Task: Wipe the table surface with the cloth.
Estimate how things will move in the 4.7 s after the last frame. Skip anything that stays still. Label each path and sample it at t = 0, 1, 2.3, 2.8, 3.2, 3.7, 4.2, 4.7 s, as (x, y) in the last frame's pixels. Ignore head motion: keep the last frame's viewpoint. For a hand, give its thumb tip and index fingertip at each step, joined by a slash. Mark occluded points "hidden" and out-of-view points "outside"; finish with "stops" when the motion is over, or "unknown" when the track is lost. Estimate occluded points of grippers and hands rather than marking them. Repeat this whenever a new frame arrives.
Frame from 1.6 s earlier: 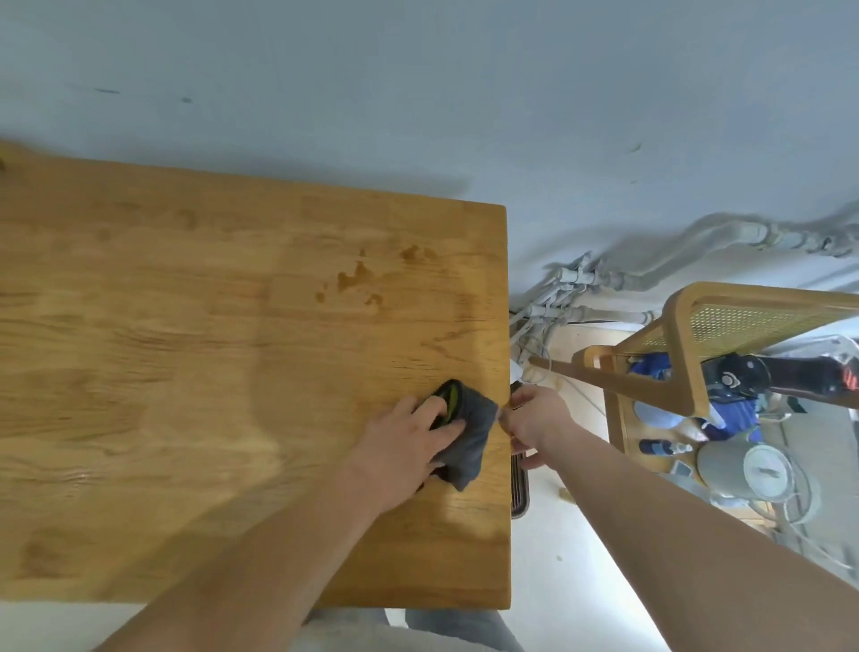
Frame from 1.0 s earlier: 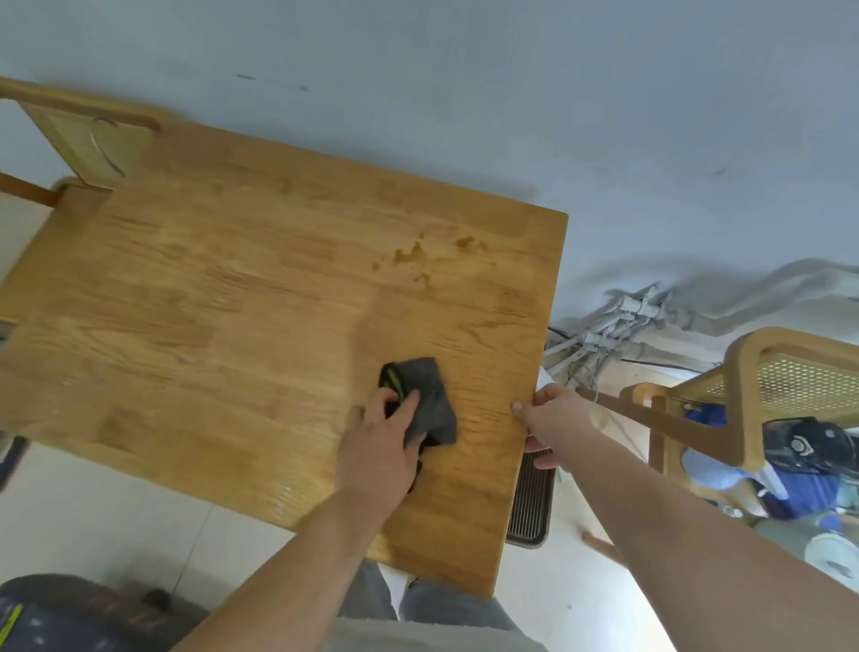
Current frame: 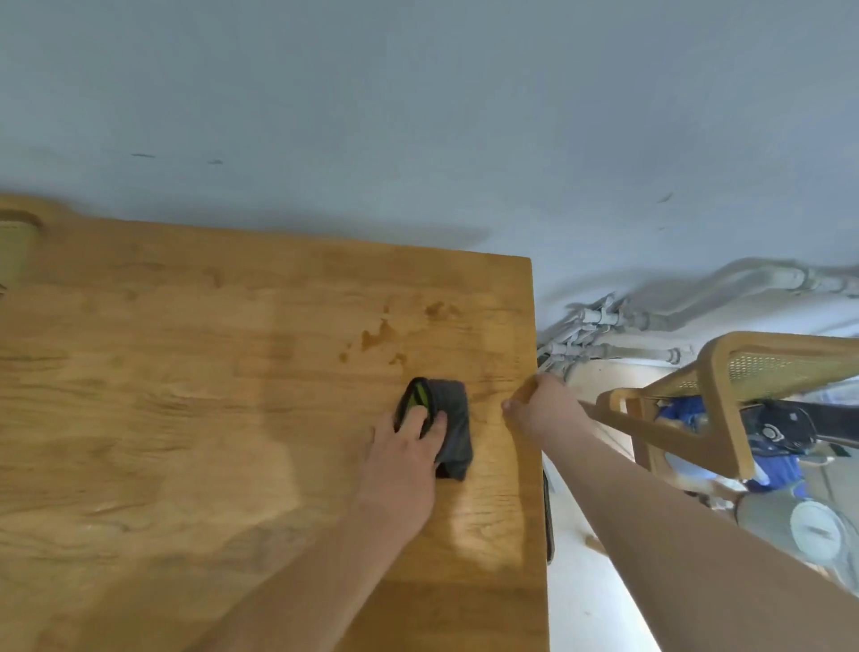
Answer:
dark gray cloth: (439, 425) (428, 411) (475, 322) (488, 305) (505, 281) (452, 304) (354, 366) (394, 442)
left hand: (430, 453)/(444, 404) (413, 433)/(432, 394) (462, 340)/(481, 307) (471, 314)/(493, 291) (487, 284)/(509, 268) (433, 320)/(451, 292) (334, 390)/(350, 355) (405, 438)/(409, 416)
right hand: (504, 402)/(528, 389) (475, 365)/(538, 311) (495, 357)/(538, 304) (475, 355)/(527, 305) (474, 355)/(521, 312) (480, 356)/(532, 300) (468, 378)/(476, 316) (459, 444)/(453, 408)

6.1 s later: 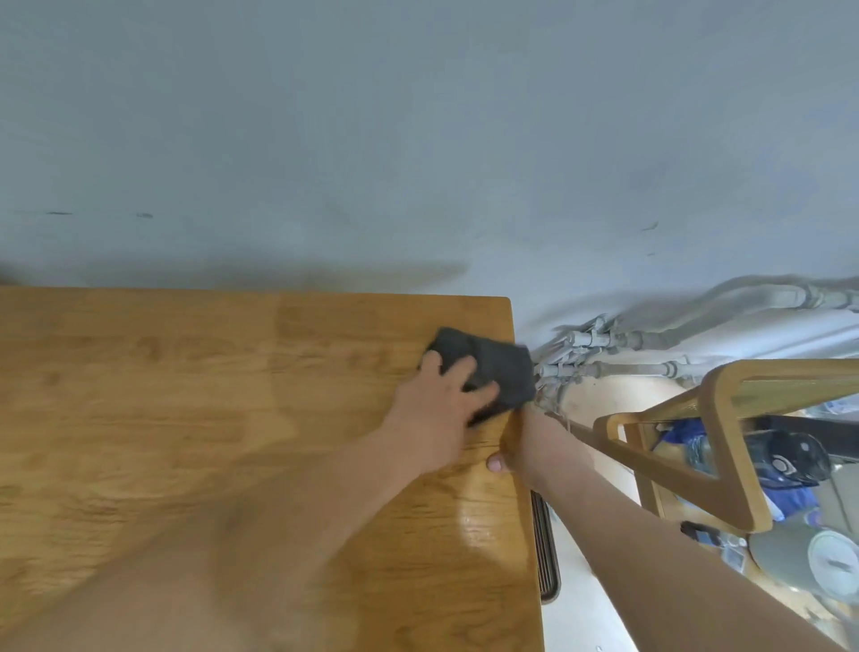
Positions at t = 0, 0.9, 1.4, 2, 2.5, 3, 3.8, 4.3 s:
dark gray cloth: (485, 372) (415, 373) (500, 517) outside outside outside (315, 606) (359, 519)
left hand: (465, 413)/(496, 375) (423, 417)/(427, 382) (480, 546)/(507, 513) outside outside outside outside/(326, 590) (127, 612)/(131, 503)
right hand: (492, 471)/(521, 428) (495, 467)/(526, 397) (538, 553)/(522, 565) outside outside outside outside/(349, 591) (329, 567)/(348, 499)

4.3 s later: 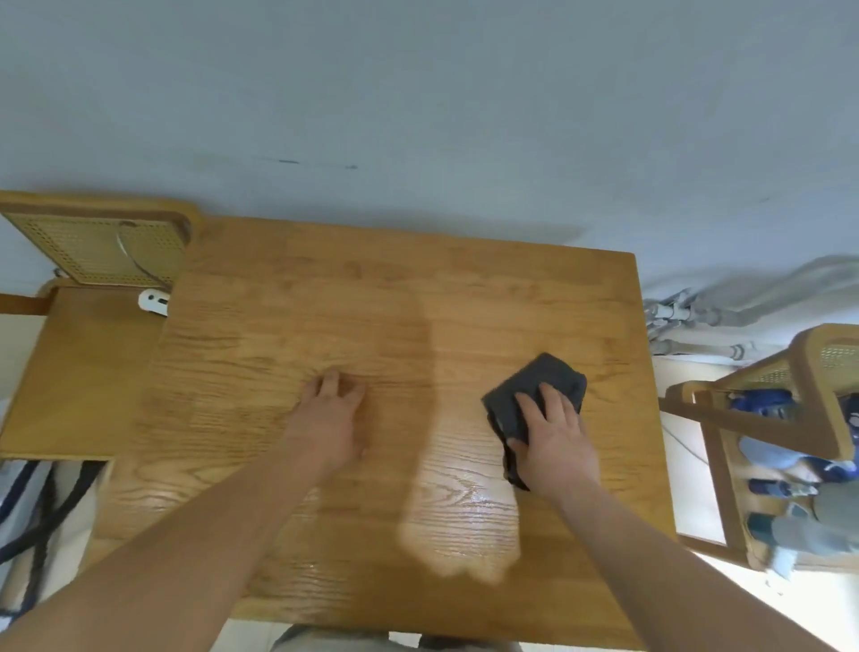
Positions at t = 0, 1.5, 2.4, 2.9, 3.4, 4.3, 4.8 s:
dark gray cloth: (534, 399) (447, 312) (471, 234) (407, 293) (363, 275) (328, 233) (213, 222)
left hand: (368, 446)/(360, 375) (335, 393)/(349, 313) (337, 390)/(349, 310) (342, 392)/(351, 310) (230, 352)/(230, 275) (235, 348)/(231, 271) (197, 366)/(185, 297)
right hand: (512, 431)/(522, 387) (428, 344)/(430, 324) (459, 254)/(464, 234) (382, 323)/(390, 302) (345, 298)/(351, 276) (301, 246)/(317, 231) (198, 246)/(202, 226)

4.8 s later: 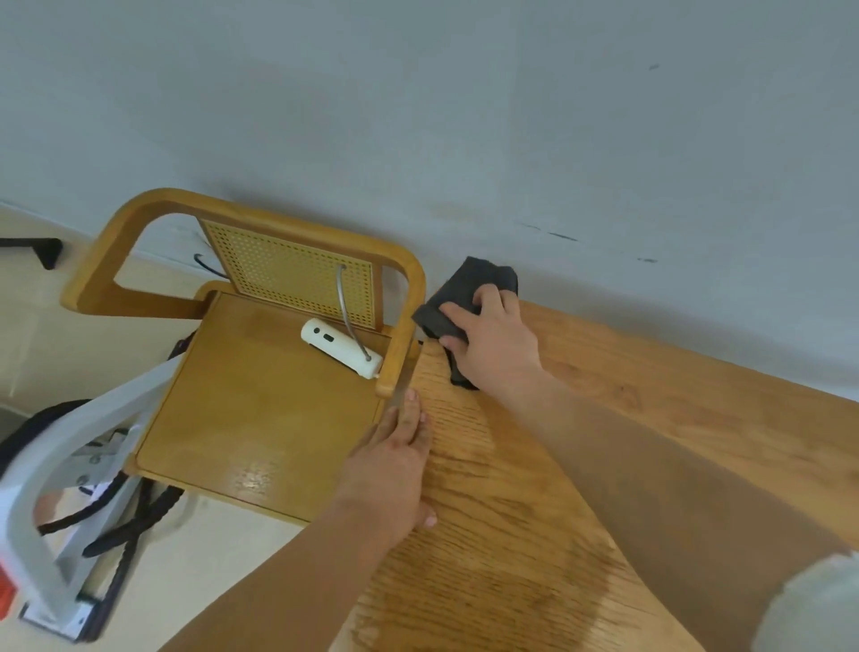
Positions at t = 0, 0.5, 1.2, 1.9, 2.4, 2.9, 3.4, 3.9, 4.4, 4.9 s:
dark gray cloth: (467, 304) (511, 377) outside (441, 457) (425, 573) outside outside outside outside outside
left hand: (438, 502)/(427, 398) (427, 512)/(418, 405) (595, 600)/(600, 512) (335, 603)/(327, 526) (349, 639)/(363, 583) outside outside outside outside outside
right hand: (446, 331)/(448, 302) (489, 414)/(492, 382) (816, 598)/(835, 575) (405, 504)/(411, 454) outside/(399, 609) outside outside outside outside outside

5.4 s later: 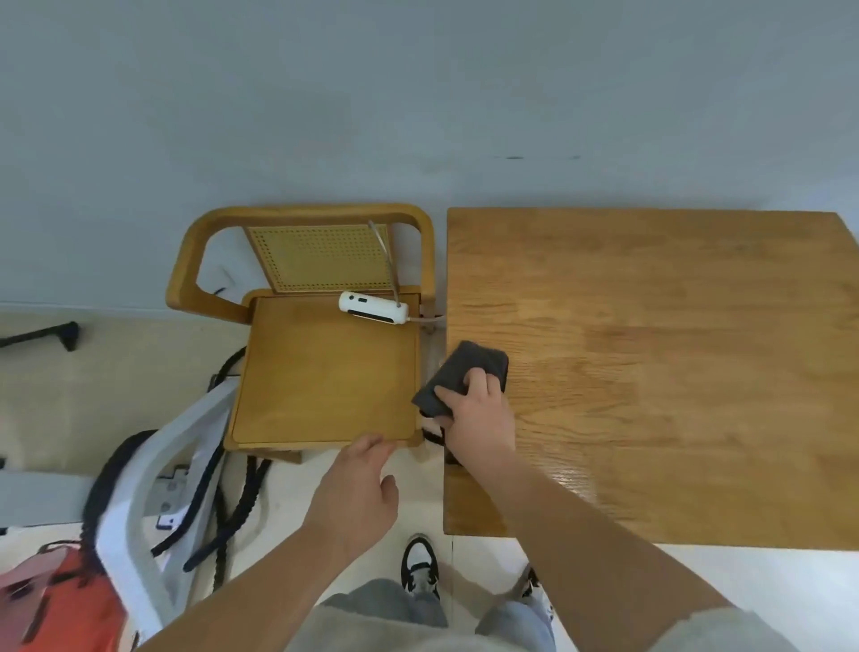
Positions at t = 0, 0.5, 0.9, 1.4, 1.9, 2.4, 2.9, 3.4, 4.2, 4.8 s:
dark gray cloth: (462, 380) (498, 454) (684, 474) (827, 444) (632, 483) (495, 476) (483, 469) (475, 467) (468, 458) (471, 456)
left hand: (385, 477)/(394, 440) (457, 467)/(471, 447) (588, 485)/(591, 458) (692, 488)/(679, 453) (590, 510)/(585, 494) (542, 492)/(499, 457) (493, 488)/(468, 456) (456, 470)/(445, 430) (447, 458)/(425, 423) (452, 458)/(428, 417)
right hand: (444, 415)/(440, 390) (489, 525)/(478, 494) (680, 523)/(666, 495) (806, 469)/(798, 447) (608, 445)/(596, 457) (565, 406)/(559, 426) (558, 448)/(557, 468) (504, 408)/(505, 390) (498, 402)/(492, 360) (496, 395)/(492, 360)

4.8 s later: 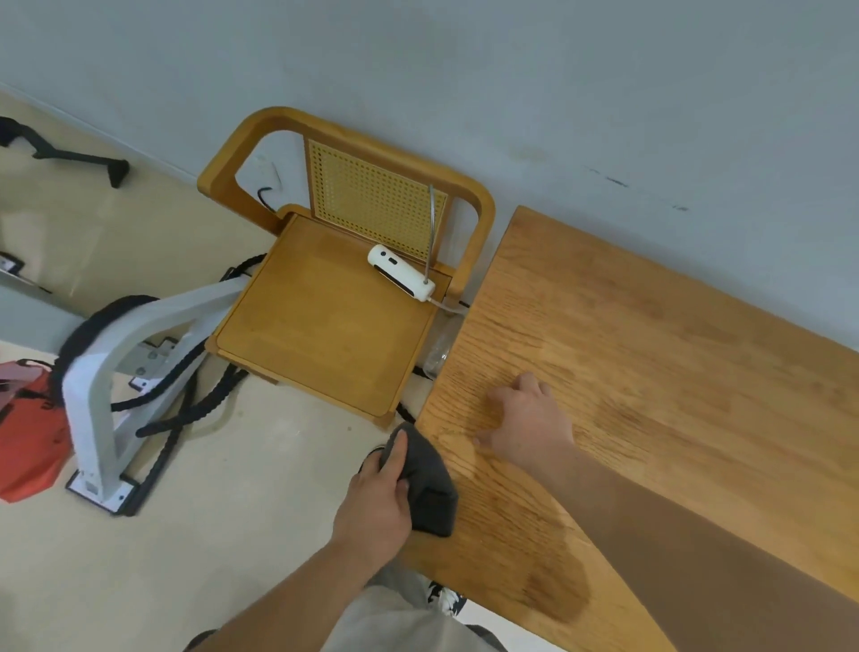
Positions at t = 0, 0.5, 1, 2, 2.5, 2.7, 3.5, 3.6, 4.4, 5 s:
dark gray cloth: (423, 481) (456, 397) (501, 294) (512, 273) (535, 227) (522, 244) (604, 261) (603, 261) (598, 259) (684, 295)
left hand: (404, 474)/(398, 421) (442, 402)/(434, 355) (491, 291)/(492, 252) (504, 274)/(512, 235) (527, 224)/(539, 199) (512, 259)/(530, 230) (625, 253)/(632, 251) (624, 253)/(626, 242) (614, 248)/(616, 251) (699, 294)/(694, 276)
right hand: (476, 433)/(490, 393) (523, 316)/(538, 274) (556, 298)/(545, 254) (540, 296)/(547, 250) (526, 307)/(546, 260) (523, 303)/(545, 264) (608, 306)/(625, 279) (610, 305)/(625, 279) (607, 303)/(623, 270) (705, 343)/(723, 301)

